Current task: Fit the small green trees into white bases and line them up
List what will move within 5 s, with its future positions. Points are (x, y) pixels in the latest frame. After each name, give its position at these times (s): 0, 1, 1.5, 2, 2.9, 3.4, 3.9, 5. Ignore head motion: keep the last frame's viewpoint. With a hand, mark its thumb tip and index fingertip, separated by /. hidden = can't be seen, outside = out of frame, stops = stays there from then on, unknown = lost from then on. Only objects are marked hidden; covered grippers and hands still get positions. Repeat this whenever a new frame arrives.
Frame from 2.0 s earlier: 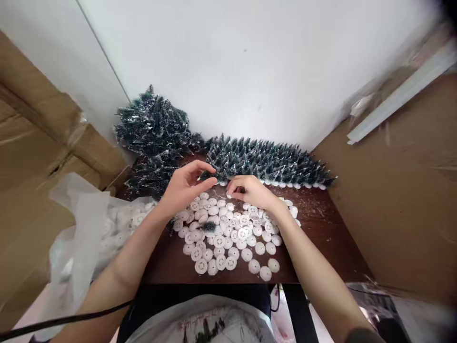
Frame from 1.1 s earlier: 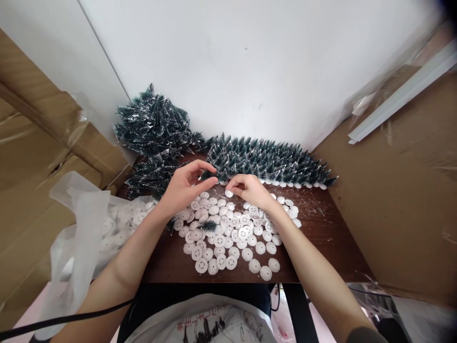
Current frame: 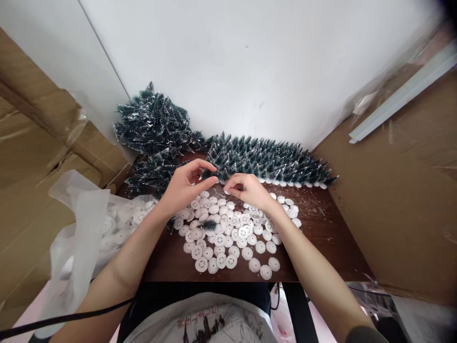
small green frosted tree: (207, 175) (208, 176) (210, 182) (207, 179) (218, 178) (218, 178) (220, 179) (235, 177)
small green frosted tree: hidden hidden hidden (221, 188) (225, 211) stops
round white plastic base: (227, 191) (233, 194) (224, 185) (230, 183) (230, 179) (228, 179) (227, 181) (235, 188)
left hand: (219, 178)/(216, 173) (220, 179)/(216, 175) (226, 190)/(217, 182) (220, 181)/(214, 187) (218, 181)/(220, 175) (218, 180)/(221, 174) (219, 183)/(222, 178) (209, 175)/(208, 160)
right hand: (228, 190)/(223, 193) (233, 193)/(230, 195) (222, 190)/(220, 190) (227, 189)/(226, 186) (230, 186)/(227, 175) (227, 186)/(225, 176) (224, 189)/(223, 171) (233, 191)/(231, 170)

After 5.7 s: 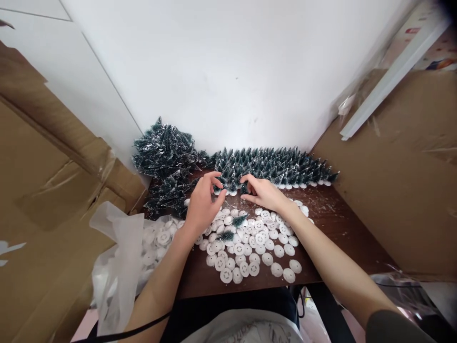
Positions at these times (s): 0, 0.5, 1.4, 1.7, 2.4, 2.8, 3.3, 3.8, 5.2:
small green frosted tree: (239, 221) (239, 221) (230, 205) (208, 188) (213, 181) (214, 182) (221, 184) (219, 189) (228, 212)
small green frosted tree: (226, 235) (226, 235) (226, 235) (226, 235) (226, 227) (229, 206) (239, 183) (237, 183) (249, 178)
left hand: (222, 190)/(221, 177) (225, 193)/(231, 188) (237, 204)/(235, 207) (219, 182)/(221, 186) (215, 178)/(216, 174) (213, 179)/(216, 176) (224, 184)/(227, 181) (227, 189)/(231, 185) (233, 212)/(236, 218)
right hand: (242, 196)/(240, 184) (243, 193)/(239, 182) (243, 192)/(238, 193) (232, 210)/(229, 208) (223, 235)/(224, 227) (229, 211)/(223, 206) (239, 188)/(240, 180) (240, 185)/(236, 179) (247, 177)/(244, 178)

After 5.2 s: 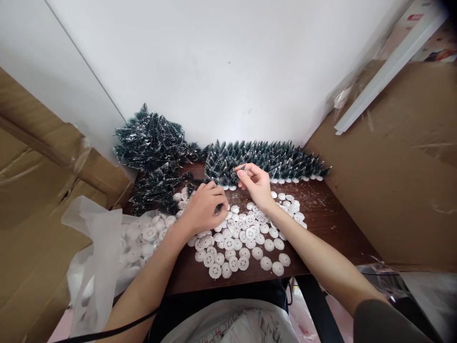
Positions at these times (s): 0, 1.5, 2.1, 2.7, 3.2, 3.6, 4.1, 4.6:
small green frosted tree: (241, 172) (241, 172) (227, 180) stops
round white plastic base: (235, 209) (234, 209) (216, 183) stops
left hand: (223, 208)/(226, 213) (235, 211)/(239, 207) (223, 183)/(218, 180) (222, 182)/(217, 181) (224, 185)/(217, 181) (226, 186)/(217, 182) stops
right hand: (238, 172)/(235, 172) (238, 171)/(236, 174) (228, 184)/(224, 176) (227, 182)/(223, 174) (228, 181)/(223, 173) (228, 181)/(223, 175) (227, 182)/(223, 177) (226, 183)/(225, 181)

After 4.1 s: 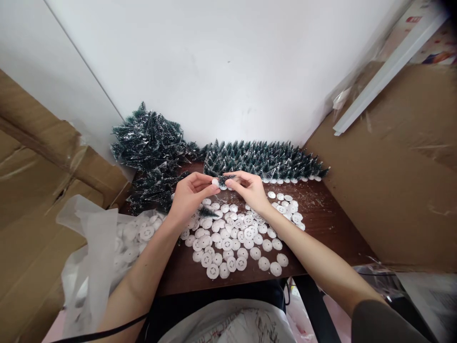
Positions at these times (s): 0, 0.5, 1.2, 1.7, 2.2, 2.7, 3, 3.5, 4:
small green frosted tree: (225, 179) (225, 180) (226, 180) (227, 178) (226, 178) (226, 177) (227, 178) (228, 178) (239, 178)
round white plastic base: (215, 182) (215, 183) (216, 183) (218, 180) (218, 181) (220, 183) (220, 184) (223, 185) (238, 186)
left hand: (223, 186)/(214, 183) (223, 189)/(214, 183) (219, 186)/(216, 185) (221, 186)/(217, 175) (220, 185)/(218, 177) (222, 187)/(220, 172) (222, 189)/(218, 169) (223, 190)/(213, 161) (216, 183)/(210, 163)
right hand: (225, 182)/(222, 177) (224, 183)/(223, 181) (225, 182)/(224, 182) (227, 178)/(230, 172) (225, 180)/(228, 171) (222, 185)/(227, 167) (220, 186)/(227, 168) (221, 186)/(230, 170) (239, 190)/(235, 177)

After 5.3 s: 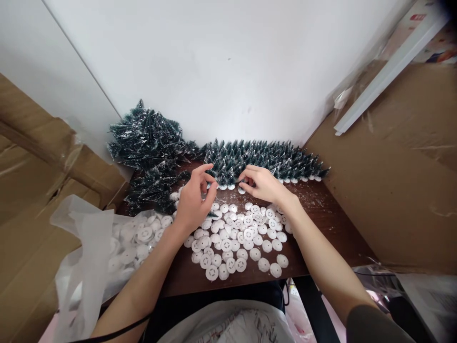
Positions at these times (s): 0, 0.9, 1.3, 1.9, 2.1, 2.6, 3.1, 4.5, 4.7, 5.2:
small green frosted tree: (211, 214) (212, 210) (213, 208) (209, 208) (207, 205) (208, 192) (216, 190) (225, 183) stops
round white plastic base: hidden hidden hidden hidden hidden (231, 215) (231, 213) (230, 194) (230, 194) (232, 191)
left hand: (214, 184)/(213, 167) (226, 200)/(228, 200) (227, 221)/(225, 211) (222, 216)/(219, 219) (220, 213)/(217, 214) (218, 188)/(216, 192) (216, 181)/(215, 185) (213, 176)/(218, 177) stops
right hand: (241, 184)/(239, 183) (241, 179)/(238, 180) (241, 178)/(237, 178) (244, 171)/(239, 175) (240, 178)/(235, 182) (234, 224)/(230, 216) (232, 221)/(235, 214) (232, 192)/(228, 191) stops

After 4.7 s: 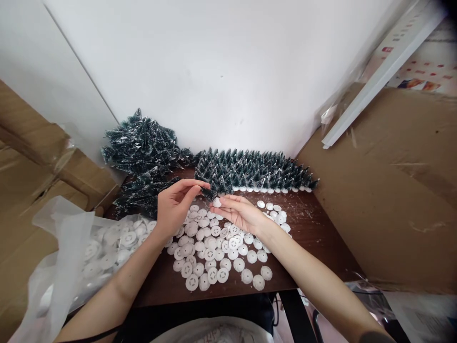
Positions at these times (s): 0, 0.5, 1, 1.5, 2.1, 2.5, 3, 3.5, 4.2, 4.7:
small green frosted tree: (209, 192) (210, 193) (210, 194) (210, 194) (213, 196) (215, 194) (216, 199) (221, 198) (227, 189) (228, 193)
round white plastic base: (217, 202) (219, 199) (218, 202) (218, 203) (219, 202) (222, 197) (218, 205) (222, 205) (226, 198) (229, 200)
left hand: (200, 186)/(206, 186) (200, 185)/(205, 186) (200, 186)/(206, 186) (200, 187)/(207, 187) (205, 191)/(211, 190) (206, 193)/(212, 190) (211, 195)/(217, 193) (217, 199)/(219, 196) (214, 195)/(209, 179) (217, 199)/(220, 195)
right hand: (219, 200)/(217, 200) (221, 197)/(218, 197) (220, 200)/(217, 199) (220, 201)/(217, 200) (222, 200)/(222, 199) (219, 202)/(222, 197) (216, 212)/(213, 193) (217, 211)/(214, 189) (234, 197)/(229, 184) (231, 198)/(226, 189)

